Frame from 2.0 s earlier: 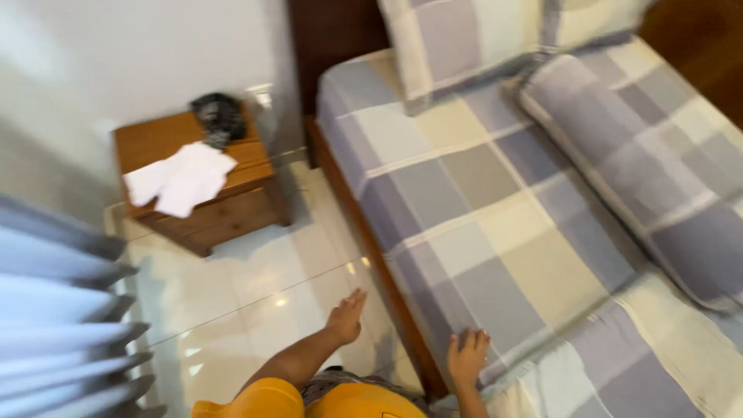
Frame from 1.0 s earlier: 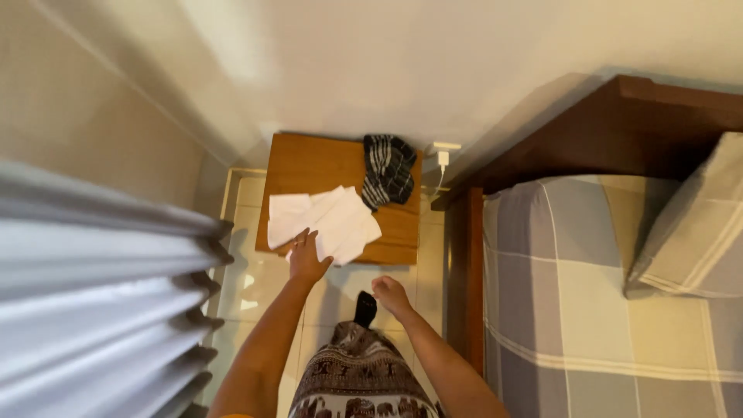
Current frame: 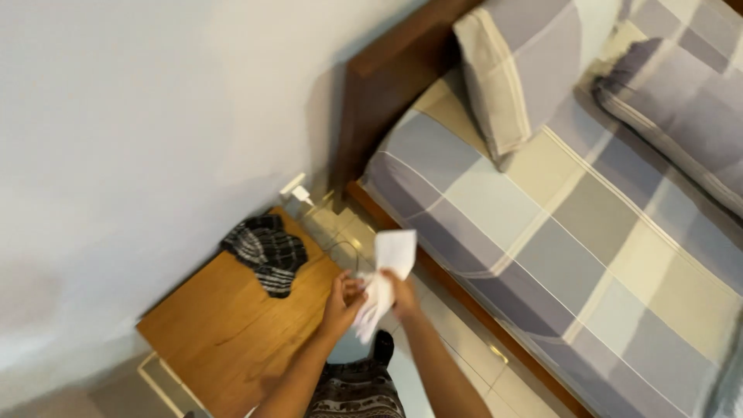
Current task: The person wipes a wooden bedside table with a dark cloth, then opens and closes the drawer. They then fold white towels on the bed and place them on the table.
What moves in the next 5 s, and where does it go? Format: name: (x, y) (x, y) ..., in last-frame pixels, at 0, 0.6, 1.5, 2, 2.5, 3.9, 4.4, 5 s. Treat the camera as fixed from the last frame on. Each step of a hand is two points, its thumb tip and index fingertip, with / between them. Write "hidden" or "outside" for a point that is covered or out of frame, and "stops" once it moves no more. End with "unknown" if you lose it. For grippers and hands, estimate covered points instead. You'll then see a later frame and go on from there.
bunch of white towels: (384, 279) (463, 192) (481, 223) stops
dark plaid cloth: (267, 252) (267, 252) (290, 300) (177, 346) (254, 245) (219, 233) (216, 299) (338, 259)
left hand: (366, 297)/(352, 271) (300, 316)/(289, 305) (224, 392)/(190, 384) (204, 385)/(175, 376) (169, 348)/(137, 342) (155, 310)/(123, 305) (225, 290)/(192, 264) (353, 262)/(339, 229)
right hand: (381, 271)/(382, 267) (359, 222)/(376, 198) (286, 320)/(276, 288) (178, 372)/(159, 335) (233, 254)/(247, 225) (201, 239)/(209, 212) (235, 303)/(233, 273) (332, 316)/(340, 296)

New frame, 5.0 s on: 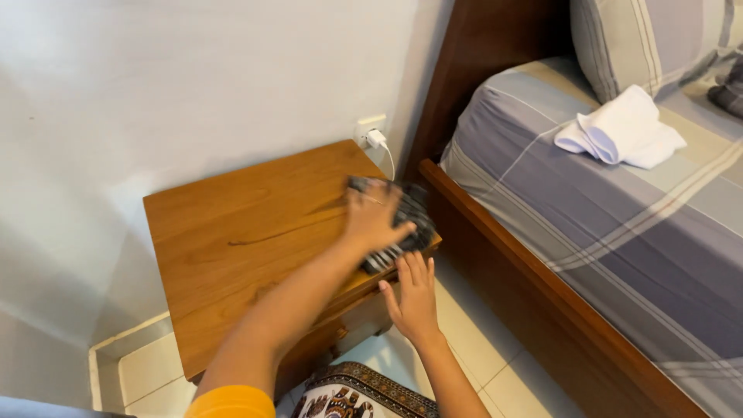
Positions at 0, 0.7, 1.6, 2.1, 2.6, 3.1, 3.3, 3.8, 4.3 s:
dark plaid cloth: (392, 221) (317, 181) (214, 248) (259, 236) (236, 230) (402, 213) (338, 204) (326, 173) (309, 200)
left hand: (411, 228)/(395, 188) (337, 181)/(318, 150) (225, 255)/(224, 217) (273, 245)/(273, 206) (251, 232)/(245, 196) (410, 221)/(413, 190) (349, 211)/(348, 178) (342, 177)/(331, 149) (320, 208)/(312, 177)
right hand: (382, 285)/(396, 253) (403, 259)/(406, 238) (412, 257)/(417, 241) (412, 258)/(418, 241) (406, 258)/(412, 240) (406, 257)/(413, 243) (405, 259)/(410, 241) stops

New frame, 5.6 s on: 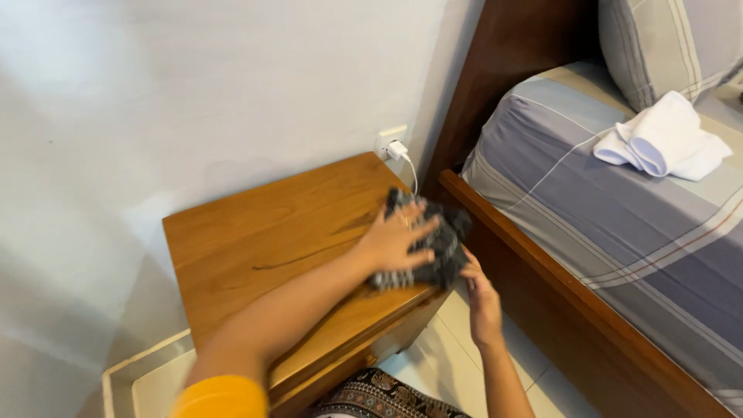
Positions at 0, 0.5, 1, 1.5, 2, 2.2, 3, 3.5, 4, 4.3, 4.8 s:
dark plaid cloth: (425, 242) (348, 182) (401, 254) (271, 248) (369, 223) (383, 187) (376, 175) (286, 211) (229, 321) (375, 267) (262, 337)
left hand: (431, 258)/(436, 219) (361, 188)/(354, 156) (410, 270)/(413, 229) (290, 252)/(268, 216) (266, 298)/(240, 262) (250, 286)/(227, 260) (227, 298)/(192, 273) (209, 308)/(181, 282) (192, 320)/(184, 296) (187, 307)/(168, 281) (190, 318)/(166, 293)
right hand: (480, 286)/(457, 273) (498, 308)/(486, 291) (460, 302)/(464, 288) (436, 288)/(438, 267) (358, 240)/(367, 205) (366, 198)/(383, 174) (361, 182)/(381, 166) (278, 226)/(278, 196) (236, 348)/(241, 312) (382, 276)/(380, 256) (261, 387)/(266, 346)

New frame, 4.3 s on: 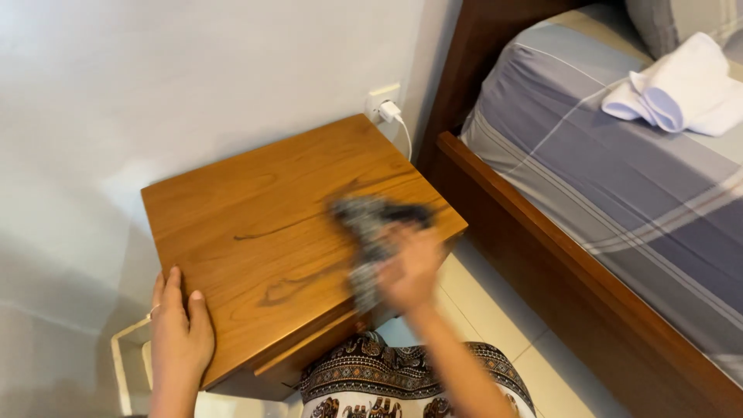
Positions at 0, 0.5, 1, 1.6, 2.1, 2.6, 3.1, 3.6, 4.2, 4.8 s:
dark plaid cloth: (380, 244) (269, 319) (423, 216) (269, 305) (281, 311) (254, 283) (259, 327) (425, 266) (431, 251) (408, 219)
left hand: (194, 292)/(174, 269) (199, 303)/(173, 280) (239, 320)/(211, 291) (210, 309)/(195, 286) (333, 289)/(296, 249) (251, 255)/(186, 234) (304, 305)/(280, 276) (406, 225)/(429, 217) (421, 213)/(415, 183) (404, 205)/(387, 172)
right hand: (387, 253)/(384, 233) (272, 367)/(274, 327) (422, 255)/(431, 219) (272, 360)/(261, 320) (377, 241)/(367, 234) (381, 233)/(376, 225) (330, 297)/(331, 275) (411, 266)/(459, 223) (436, 239)/(440, 218) (401, 234)/(387, 218)

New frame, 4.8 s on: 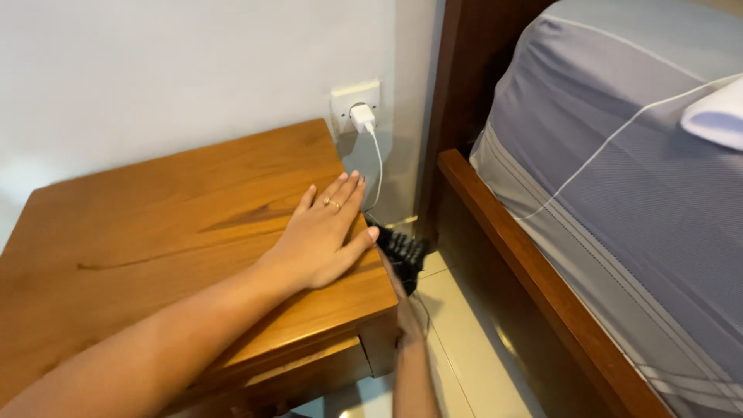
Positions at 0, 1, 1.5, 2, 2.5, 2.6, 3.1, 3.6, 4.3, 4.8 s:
dark plaid cloth: (399, 255) (403, 358) (408, 321) (411, 352) (391, 348) (382, 338) (172, 412) (299, 398) outside outside
wooden top drawer: (261, 383) (261, 383) (261, 383) (261, 383) (261, 383) (261, 383) (261, 383) (261, 383) outside outside
left hand: (373, 233)/(359, 181) (384, 212)/(372, 173) (390, 213)/(383, 182) (396, 255)/(391, 212) (162, 348)/(180, 290) (131, 356)/(143, 296) (56, 378)/(77, 324) outside/(47, 381) outside outside
right hand: (383, 275)/(372, 249) (384, 301)/(385, 282) (384, 338)/(409, 318) (388, 365)/(440, 343) (362, 365)/(399, 339) (333, 352)/(360, 336) outside (283, 417)/outside outside outside

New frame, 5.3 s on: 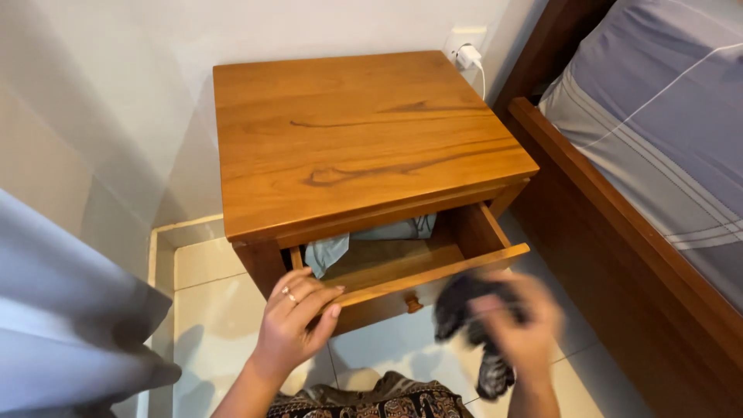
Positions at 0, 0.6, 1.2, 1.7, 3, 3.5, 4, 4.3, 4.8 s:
dark plaid cloth: (478, 323) (497, 257) (505, 298) (529, 287) (495, 261) (583, 327) (702, 415) (540, 311) (476, 307)
wooden top drawer: (409, 297) (399, 302) (410, 344) (421, 341) (394, 279) (381, 278) (387, 262) stops
left hand: (338, 300)/(338, 292) (338, 311)/(328, 300) (354, 385)/(339, 357) (357, 370)/(349, 365) (313, 288)/(280, 240) (299, 293)/(270, 252) (294, 278)/(261, 250) (297, 282)/(259, 248) (293, 274)/(258, 245)
right hand: (479, 302)/(492, 281) (467, 264)/(481, 247) (482, 306)/(490, 291) (531, 299)/(556, 265) (471, 290)/(494, 279) unknown

